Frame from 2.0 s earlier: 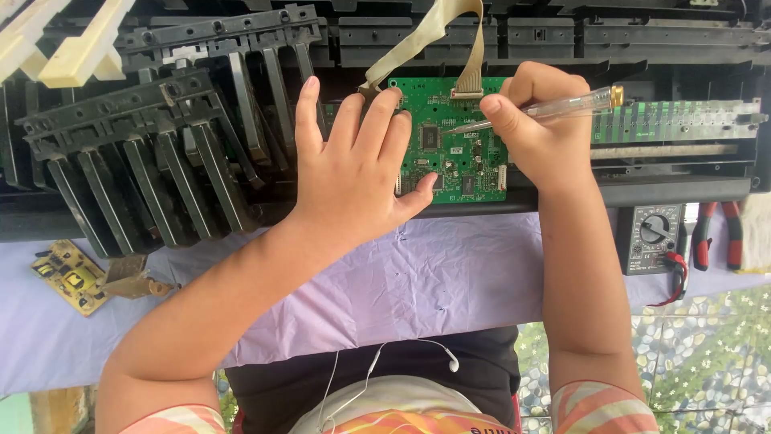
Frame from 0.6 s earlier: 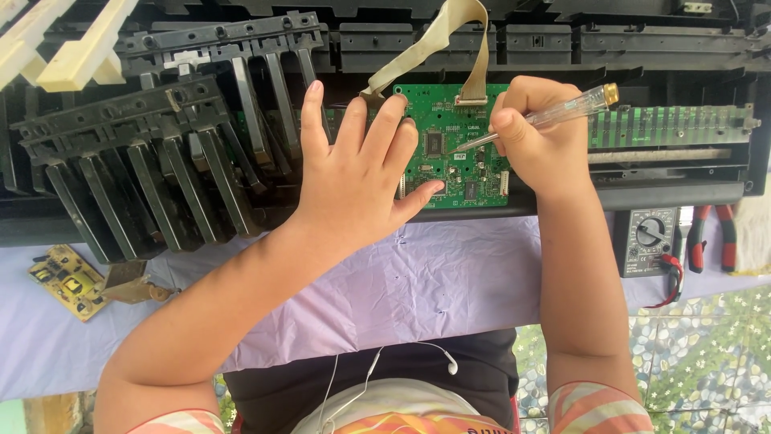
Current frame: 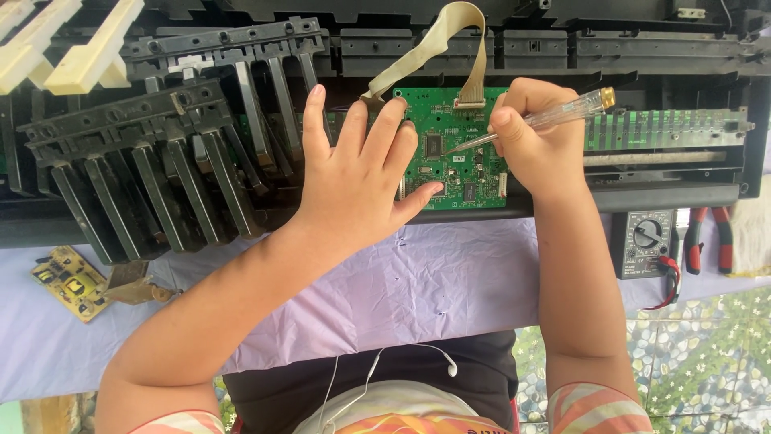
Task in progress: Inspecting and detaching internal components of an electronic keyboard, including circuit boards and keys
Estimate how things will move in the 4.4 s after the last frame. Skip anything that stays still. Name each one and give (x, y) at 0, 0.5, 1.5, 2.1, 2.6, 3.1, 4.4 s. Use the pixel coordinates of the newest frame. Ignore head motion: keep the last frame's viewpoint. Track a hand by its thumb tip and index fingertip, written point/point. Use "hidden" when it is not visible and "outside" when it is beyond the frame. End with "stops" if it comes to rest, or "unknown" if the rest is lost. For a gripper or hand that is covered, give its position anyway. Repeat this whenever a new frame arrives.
right hand: (495, 109)/(504, 138) (493, 114)/(515, 140) (501, 117)/(515, 142) (517, 105)/(515, 129) (505, 103)/(492, 138) (483, 126)/(496, 149) (500, 108)/(523, 131)

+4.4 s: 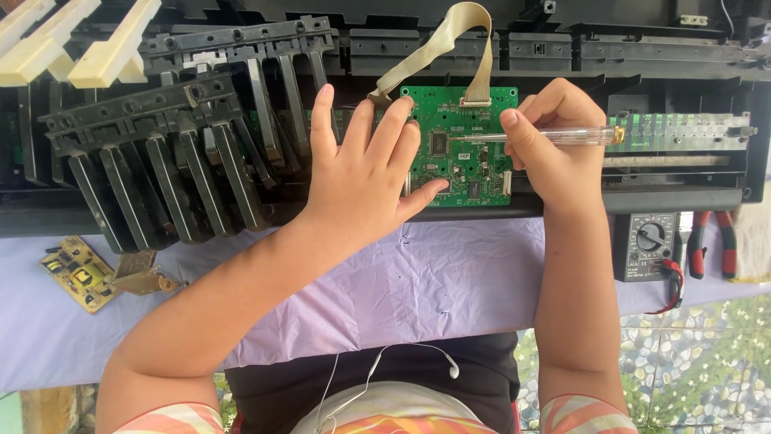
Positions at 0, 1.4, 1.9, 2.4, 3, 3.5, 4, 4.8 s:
clear-handled tester screwdriver: (540, 136) (538, 145) (538, 144) (537, 146) (532, 134) (525, 130) (527, 130) (537, 163)
right hand: (504, 109)/(527, 131) (499, 134)/(524, 139) (498, 133)/(525, 137) (498, 135)/(524, 140) (500, 101)/(529, 135) (484, 104)/(514, 131) (492, 106)/(520, 131) (525, 126)/(542, 158)

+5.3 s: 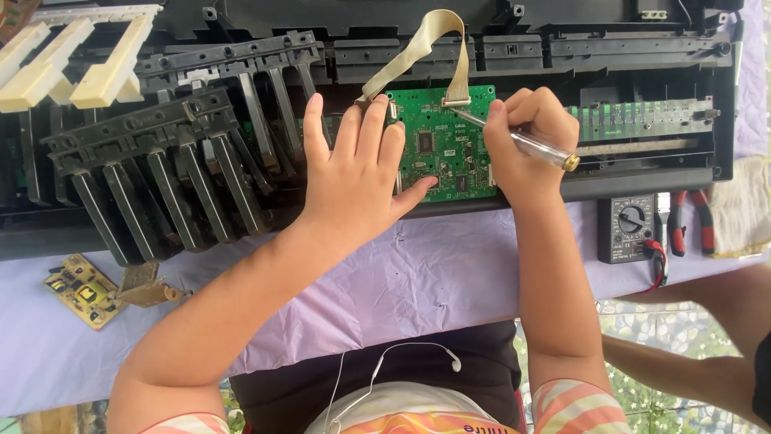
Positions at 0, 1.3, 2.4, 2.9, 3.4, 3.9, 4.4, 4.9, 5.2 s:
clear-handled tester screwdriver: (516, 137) (560, 142) (557, 140) (556, 138) (552, 131) (554, 130) (554, 133) (553, 130) (536, 120)
right hand: (497, 102)/(519, 133) (524, 126)/(540, 144) (520, 130)/(557, 143) (522, 132)/(558, 140) (517, 122)/(554, 137) (518, 121)/(554, 135) (521, 121)/(553, 136) (538, 92)/(540, 132) (509, 95)/(529, 118)

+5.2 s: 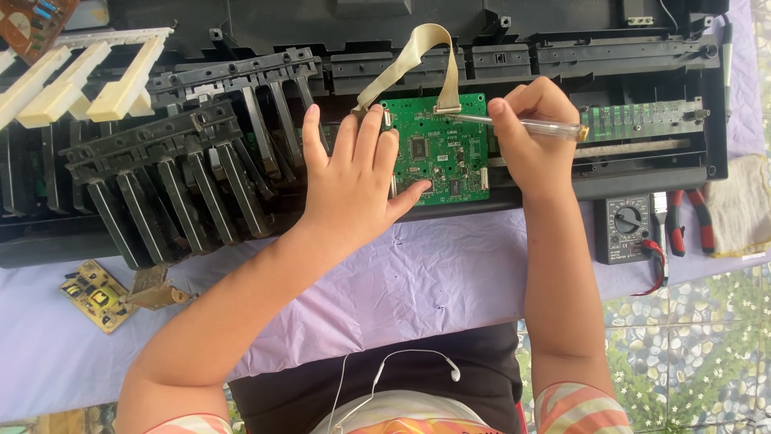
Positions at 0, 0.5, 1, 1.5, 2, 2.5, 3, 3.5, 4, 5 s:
clear-handled tester screwdriver: (522, 124) (510, 132) (547, 120) (547, 123) (535, 122) (531, 129) (513, 135) (517, 134) (514, 132) (531, 130)
right hand: (494, 102)/(515, 123) (473, 117)/(500, 129) (536, 78)/(546, 119) (542, 81)/(548, 124) (519, 90)/(536, 125) (512, 98)/(533, 130) (481, 110)/(504, 129) (497, 104)/(515, 132) (478, 110)/(496, 128) (514, 91)/(525, 129)

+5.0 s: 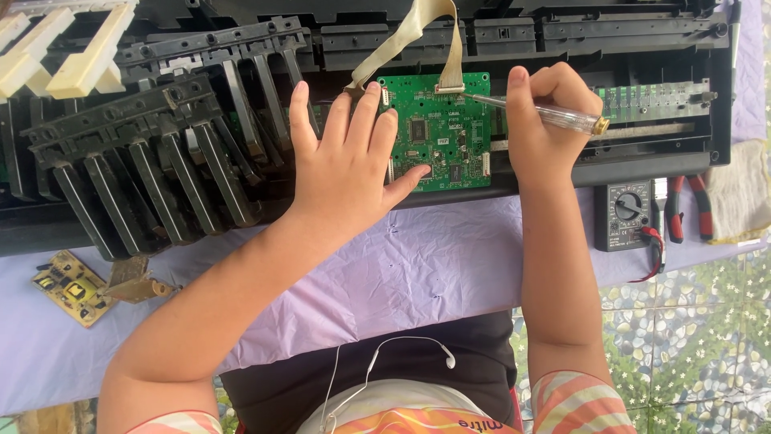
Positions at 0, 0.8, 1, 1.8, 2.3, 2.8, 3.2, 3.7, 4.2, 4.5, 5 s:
clear-handled tester screwdriver: (537, 111) (551, 126) (547, 129) (546, 126) (548, 132) (548, 133) (548, 133) (550, 131) (577, 161) (636, 311) (659, 217)
right hand: (520, 68)/(530, 110) (519, 89)/(527, 133) (513, 95)/(525, 134) (516, 110)/(531, 138) (503, 116)/(531, 144) (509, 113)/(531, 142) (505, 112)/(537, 141) (505, 109)/(539, 139) (566, 123)/(561, 154) (610, 277)/(589, 289) (668, 230)/(673, 228)

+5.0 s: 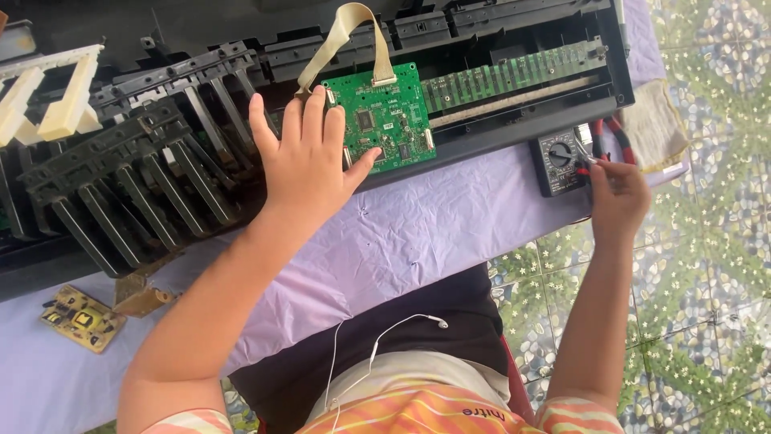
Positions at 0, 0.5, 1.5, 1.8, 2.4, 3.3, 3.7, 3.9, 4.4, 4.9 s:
green circuit board with ribbon cable: (378, 121) (378, 119) (382, 123) (382, 125) (388, 126) (450, 111) (501, 99) (494, 71) (415, 33) (402, 60)
left hand: (380, 146)/(331, 119) (380, 144)/(331, 117) (373, 149)/(344, 113) (365, 143)/(334, 117) (361, 143)/(328, 113) (367, 144)/(323, 125) (356, 140)/(324, 126) (355, 139)/(324, 127) (346, 145)/(326, 126) (343, 146)/(329, 129)
right hand: (596, 167)/(599, 164) (590, 161)/(578, 152) (392, 162)/(411, 126) (394, 162)/(417, 126) (419, 165)/(447, 128) (496, 157)/(491, 140) (562, 121)/(548, 115) (554, 78)/(542, 56) (482, 41)/(465, 9) (413, 119)/(449, 60)

